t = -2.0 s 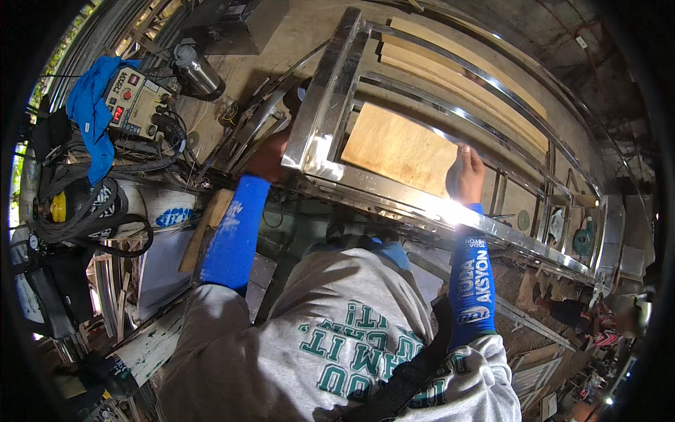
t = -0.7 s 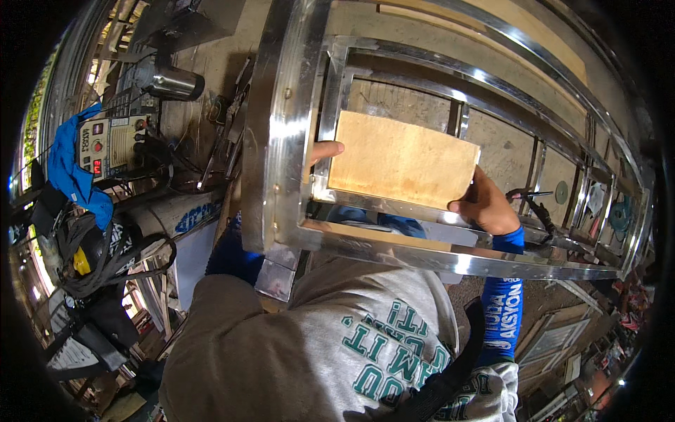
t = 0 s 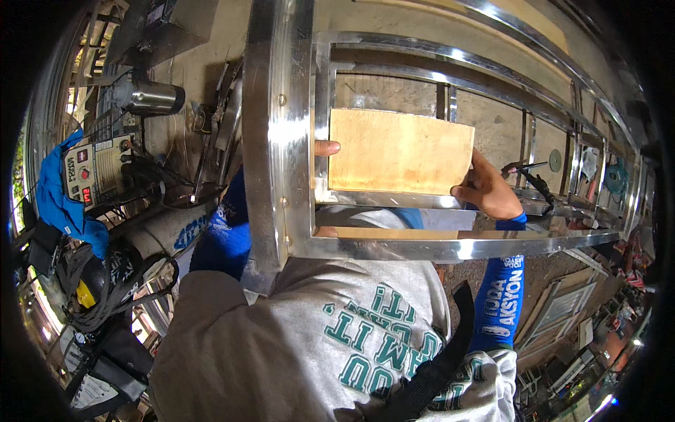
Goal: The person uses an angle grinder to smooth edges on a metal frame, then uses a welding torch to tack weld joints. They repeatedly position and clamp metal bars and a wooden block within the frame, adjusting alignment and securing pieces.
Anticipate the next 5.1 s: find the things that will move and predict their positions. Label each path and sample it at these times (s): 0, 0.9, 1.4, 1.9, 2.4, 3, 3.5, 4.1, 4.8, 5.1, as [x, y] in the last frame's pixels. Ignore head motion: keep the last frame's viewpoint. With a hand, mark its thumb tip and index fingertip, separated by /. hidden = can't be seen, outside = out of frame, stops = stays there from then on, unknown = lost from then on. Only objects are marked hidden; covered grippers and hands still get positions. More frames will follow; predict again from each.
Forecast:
left hand: [332, 145]/[329, 132] [331, 152]/[325, 150] [327, 158]/[326, 156] [323, 168]/[326, 166] [323, 174]/[329, 171] [316, 172]/[316, 173] [325, 177]/[317, 175] [289, 142]/[296, 121] [363, 168]/[390, 159] [348, 160]/[366, 152]
right hand: [455, 190]/[455, 145] [457, 195]/[451, 148] [459, 197]/[452, 149] [456, 195]/[452, 151] [457, 192]/[451, 149] [451, 188]/[449, 171] stops

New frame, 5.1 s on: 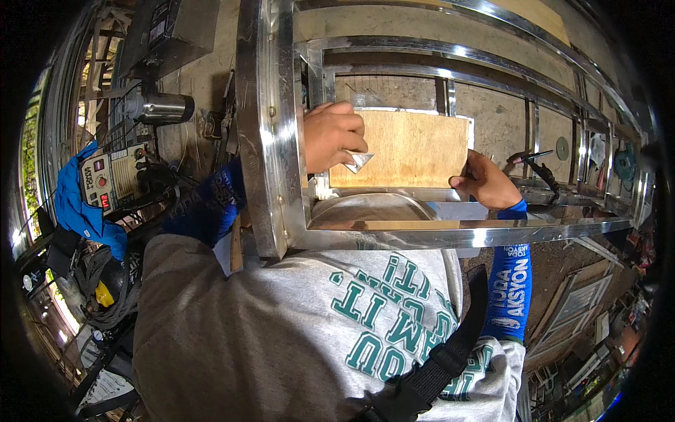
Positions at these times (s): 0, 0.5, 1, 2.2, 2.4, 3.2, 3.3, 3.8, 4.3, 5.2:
triangular metal gusset: [359, 161] [342, 179] [340, 180] [342, 182] [343, 182] [345, 181] stops
left hand: [348, 157]/[365, 148] [338, 168]/[349, 174] [331, 174]/[345, 177] [343, 174]/[353, 148] [344, 179]/[357, 150] [339, 184]/[351, 165] [339, 185]/[350, 166] [336, 185]/[346, 171] [336, 181]/[343, 173] [336, 184]/[329, 189]
right hand: [450, 182]/[448, 162] [451, 183]/[448, 160] [451, 182]/[448, 159] [452, 184]/[448, 161] [452, 183]/[449, 162] [453, 182]/[450, 161] [453, 182]/[450, 160] [453, 183]/[451, 159] [469, 169]/[467, 155] [547, 169]/[558, 168]

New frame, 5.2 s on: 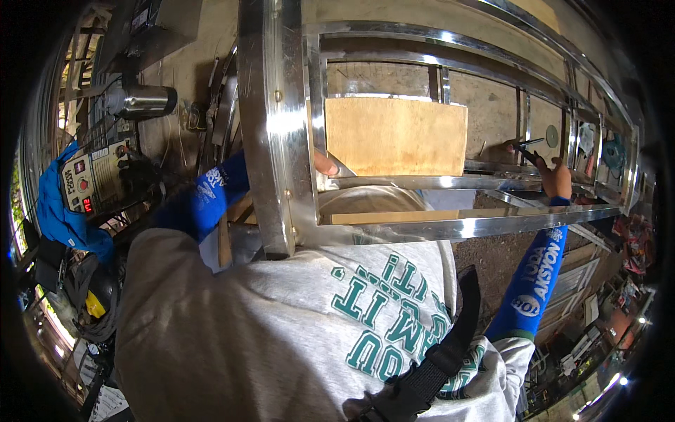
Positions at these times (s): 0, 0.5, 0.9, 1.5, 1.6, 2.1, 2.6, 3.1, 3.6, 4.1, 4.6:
triangular metal gusset: [342, 170] [343, 168] [340, 164] [353, 163] [357, 165] stops
TIG welding torch: [530, 155] [530, 148] [576, 158] [503, 133] [482, 134] [471, 145] [427, 164] [422, 167] stops
left hand: [330, 171]/[322, 176] [329, 171]/[317, 174] [326, 168]/[318, 171] [350, 165]/[334, 171] [356, 169]/[331, 178] [349, 179]/[320, 185] [347, 172]/[313, 180] [339, 175]/[305, 178] stops
right hand: [539, 151]/[549, 151] [538, 158]/[544, 157] [562, 177]/[565, 170] [507, 184]/[524, 161] [491, 186]/[512, 156] [486, 200]/[499, 167] [449, 212]/[457, 177] [445, 216]/[444, 194] [446, 215]/[446, 186] stops

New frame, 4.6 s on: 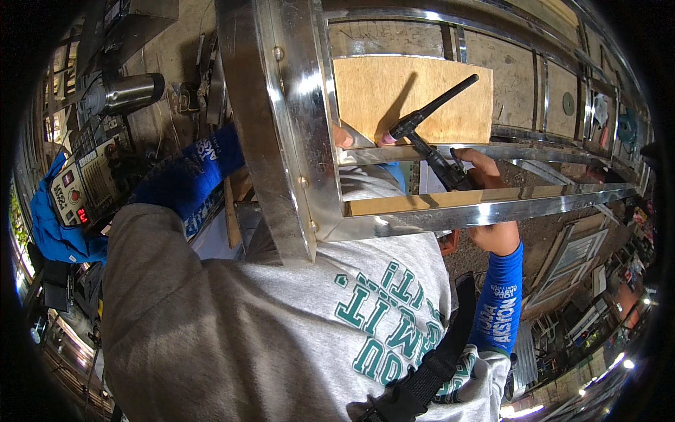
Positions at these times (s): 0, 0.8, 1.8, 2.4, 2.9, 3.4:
TIG welding torch: [425, 149] [423, 149] [440, 139] [405, 132] [408, 130] [414, 130]
left hand: [337, 147]/[305, 150] [335, 145]/[305, 148] [343, 151]/[309, 158] [339, 145]/[351, 113] [344, 143]/[354, 113] [344, 144]/[353, 120]
right hand: [458, 199]/[457, 159] [457, 199]/[458, 159] [456, 192]/[474, 153] [419, 182]/[440, 142] [427, 173]/[439, 129] [437, 171]/[444, 127]

